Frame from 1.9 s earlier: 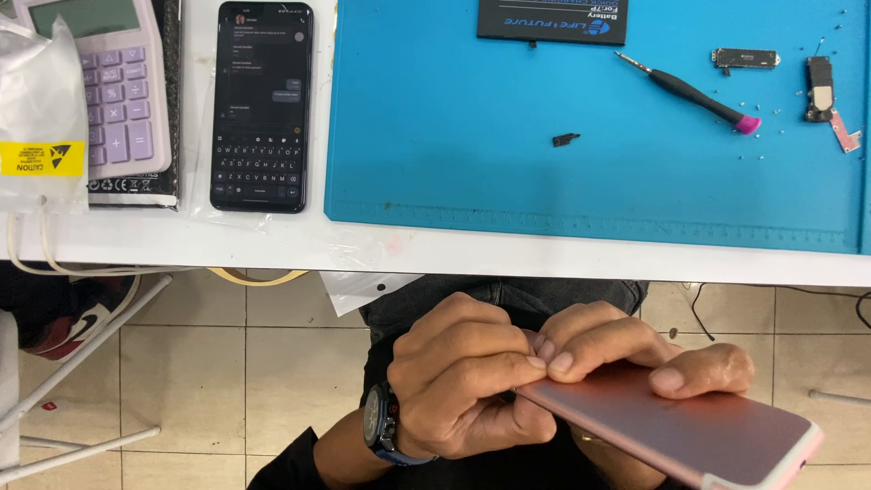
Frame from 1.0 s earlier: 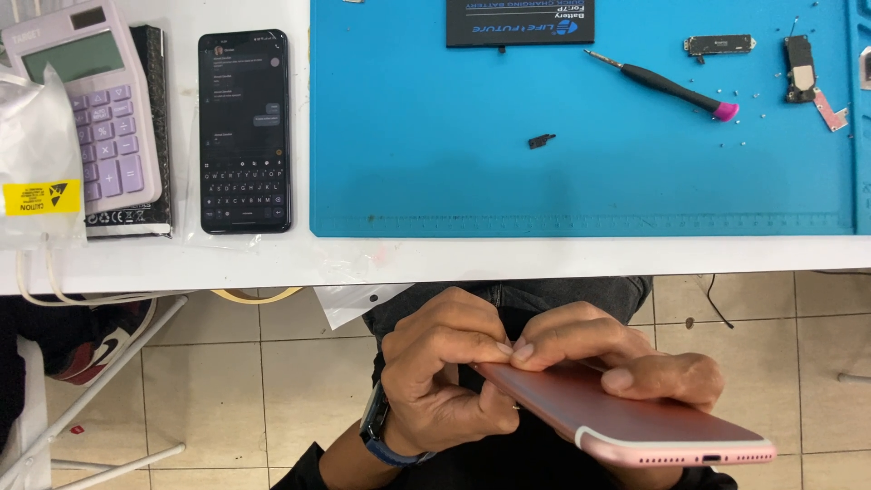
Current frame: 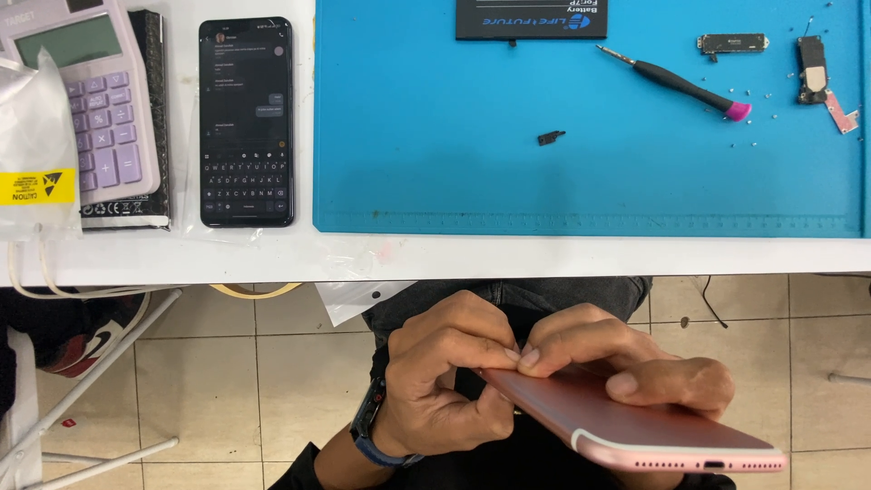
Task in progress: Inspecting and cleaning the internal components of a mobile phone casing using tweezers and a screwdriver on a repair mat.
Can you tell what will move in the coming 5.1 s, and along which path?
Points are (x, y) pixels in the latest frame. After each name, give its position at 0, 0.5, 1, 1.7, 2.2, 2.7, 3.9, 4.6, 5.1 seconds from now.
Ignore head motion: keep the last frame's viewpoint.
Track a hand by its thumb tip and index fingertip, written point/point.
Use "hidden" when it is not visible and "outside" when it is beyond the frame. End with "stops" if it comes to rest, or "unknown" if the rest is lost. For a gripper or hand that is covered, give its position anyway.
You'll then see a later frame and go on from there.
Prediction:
rose gold phone casing: (626, 412) (618, 429) (604, 432) (618, 419) (603, 339) (612, 322) (486, 199) (505, 195) (505, 198)
black screwdriver with magenta cap: (675, 83) (675, 83) (675, 83) (675, 83) (675, 83) (675, 83) (675, 83) (683, 169) (680, 148)
left hand: (518, 379)/(516, 359) (514, 380)/(511, 368) (519, 389)/(510, 368) (513, 388)/(511, 364) (524, 355)/(520, 325) (552, 371)/(499, 292) (508, 271)/(492, 166) (503, 262)/(503, 166) (504, 261)/(501, 173)
right hand: (635, 455)/(628, 397) (630, 442)/(615, 404) (655, 448)/(609, 410) (632, 420)/(612, 395) (534, 339)/(633, 309) (568, 331)/(697, 273) (675, 110)/(708, 59) (645, 209)/(673, 152) (787, 69)/outside

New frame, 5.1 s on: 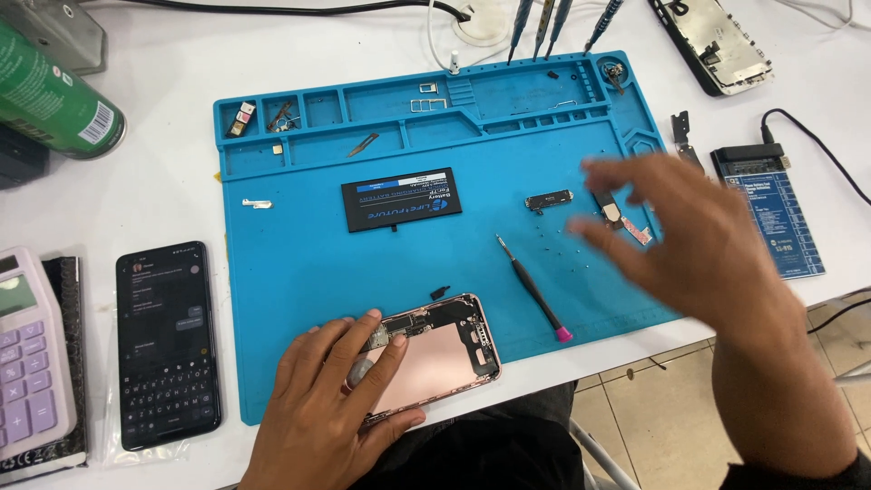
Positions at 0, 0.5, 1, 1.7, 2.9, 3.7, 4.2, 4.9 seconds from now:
metal tweezers with yellow marking: hidden hidden (591, 336) (457, 398) (485, 412) (482, 409) (486, 410) (492, 410)
left hand: (423, 413)/(402, 342) (423, 416)/(394, 347) (419, 412)/(387, 345) (388, 384)/(381, 332) (381, 350)/(388, 323) (386, 345)/(392, 321) (374, 340)/(390, 318) (387, 346)/(416, 341)

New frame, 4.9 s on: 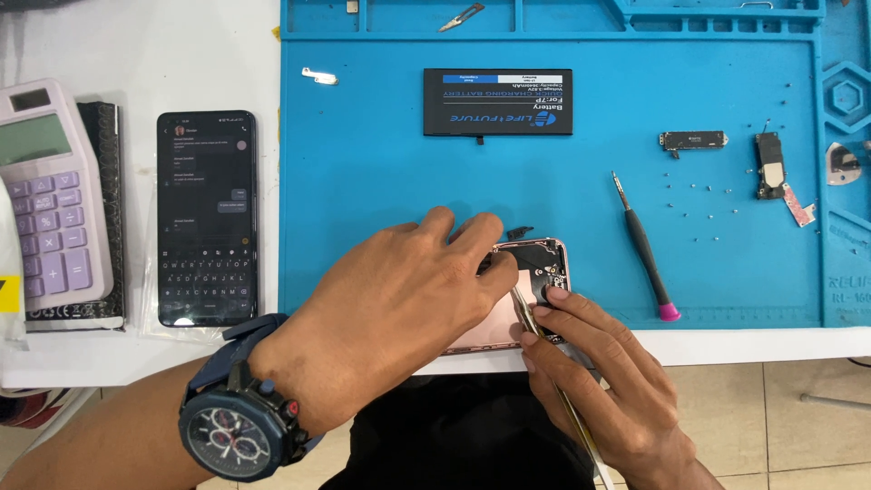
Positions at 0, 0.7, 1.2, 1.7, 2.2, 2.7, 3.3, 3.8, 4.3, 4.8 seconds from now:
metal tweezers with yellow marking: (558, 381) (561, 389) (554, 381) (568, 388) (543, 376) (546, 385) (534, 374) (560, 372) (547, 365) (550, 367)
left hand: (443, 276)/(478, 279) (442, 278)/(483, 277) (433, 280)/(481, 275) (412, 284)/(479, 277) (409, 285)/(481, 272) (402, 277)/(464, 270) (417, 265)/(455, 275) (412, 270)/(454, 278) (412, 269)/(455, 275) (423, 263)/(453, 274)
right hand: (522, 341)/(529, 341) (525, 329)/(525, 331) (526, 333)/(512, 333) (533, 339)/(532, 338) (533, 377)/(518, 325) (536, 365)/(514, 332) (544, 348)/(505, 328) (552, 352)/(520, 326) (536, 337)/(510, 327) (536, 337)/(512, 324)

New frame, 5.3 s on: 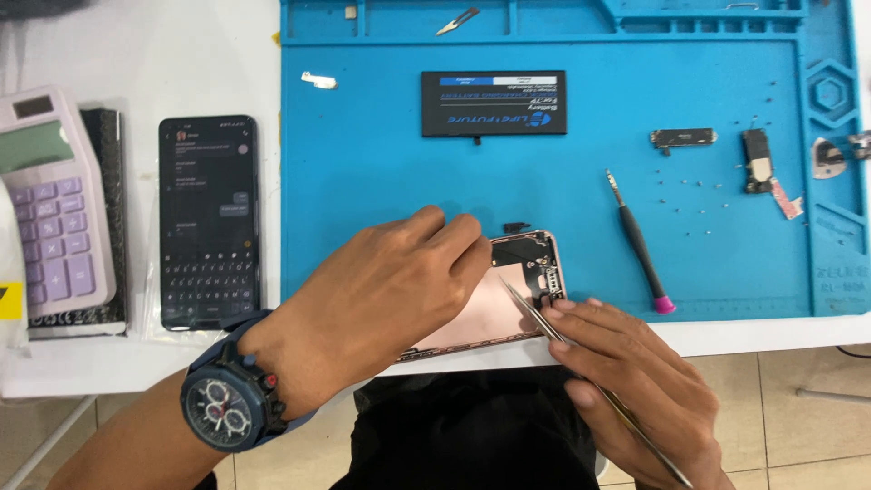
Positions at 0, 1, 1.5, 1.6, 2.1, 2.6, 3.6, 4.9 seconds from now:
metal tweezers with yellow marking: (595, 382) (549, 376) (547, 374) (547, 372) (546, 376) (543, 373) (585, 384) (559, 356)
left hand: (409, 258)/(447, 274) (421, 251)/(439, 264) (415, 286)/(455, 231) (435, 323)/(446, 242) (430, 306)/(482, 256) (409, 266)/(467, 277) (403, 249)/(481, 271) (401, 251)/(469, 271)
right hand: (571, 380)/(552, 349) (531, 358)/(527, 339) (532, 358)/(516, 330) (531, 357)/(518, 334) (529, 351)/(512, 331) (530, 354)/(516, 333) (564, 353)/(557, 346) (555, 350)/(545, 342)

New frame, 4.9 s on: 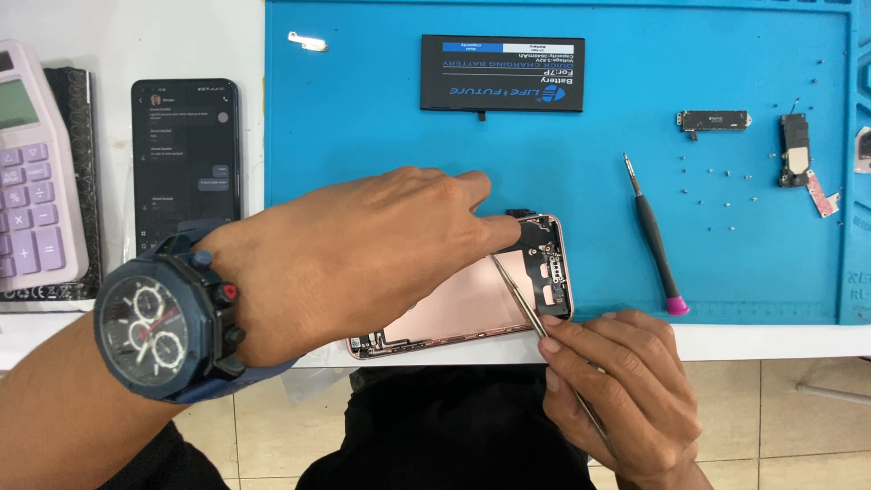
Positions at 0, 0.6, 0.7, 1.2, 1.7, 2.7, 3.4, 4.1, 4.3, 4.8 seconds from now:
rose gold phone casing: (456, 286) (459, 281) (459, 282) (457, 285) (459, 279) (460, 279) (452, 279) (454, 275) (456, 277) (487, 360)
metal tweezers with yellow marking: (559, 363) (545, 345) (546, 345) (545, 350) (531, 337) (533, 333) (532, 330) (533, 333) (537, 337) (576, 406)
left hand: (394, 242)/(468, 267) (377, 249)/(443, 262) (392, 265)/(426, 266) (363, 268)/(415, 271) (363, 266)/(412, 271) (450, 271)/(416, 265) (413, 252)/(416, 260) (429, 257)/(439, 227) (430, 267)/(440, 242) (438, 365)/(449, 321)
right hand: (556, 357)/(545, 347) (564, 340)/(533, 346) (559, 338)/(532, 347) (545, 340)/(530, 343) (540, 335)/(520, 339) (529, 338)/(524, 333) (533, 338)/(523, 335) (532, 338)/(524, 332) (532, 349)/(528, 338) (576, 424)/(587, 424)

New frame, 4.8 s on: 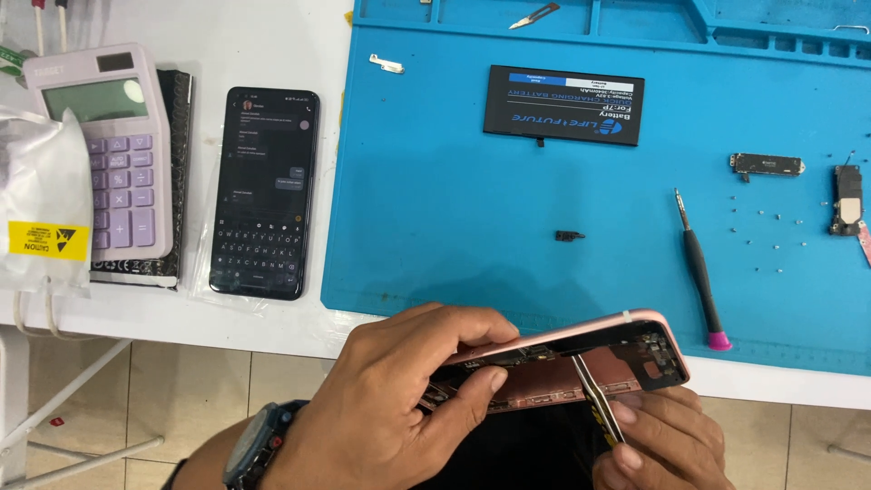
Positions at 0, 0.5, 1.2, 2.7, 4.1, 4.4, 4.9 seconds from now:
rose gold phone casing: (544, 367) (663, 468) outside outside (500, 288) (504, 284) (508, 277)
metal tweezers with yellow marking: (611, 429) (818, 429) (734, 417) (702, 414) (589, 368) stops
left hand: (497, 367)/(508, 328) (580, 450)/(567, 435) (579, 488)/(560, 473) (583, 489)/(578, 470) (457, 285)/(460, 235) (474, 296)/(469, 247) (500, 350)/(482, 269)
right hand: (609, 447)/(623, 446) outside outside outside/(664, 485) (579, 395)/(590, 360) (578, 380)/(589, 363) (588, 392)/(595, 373)

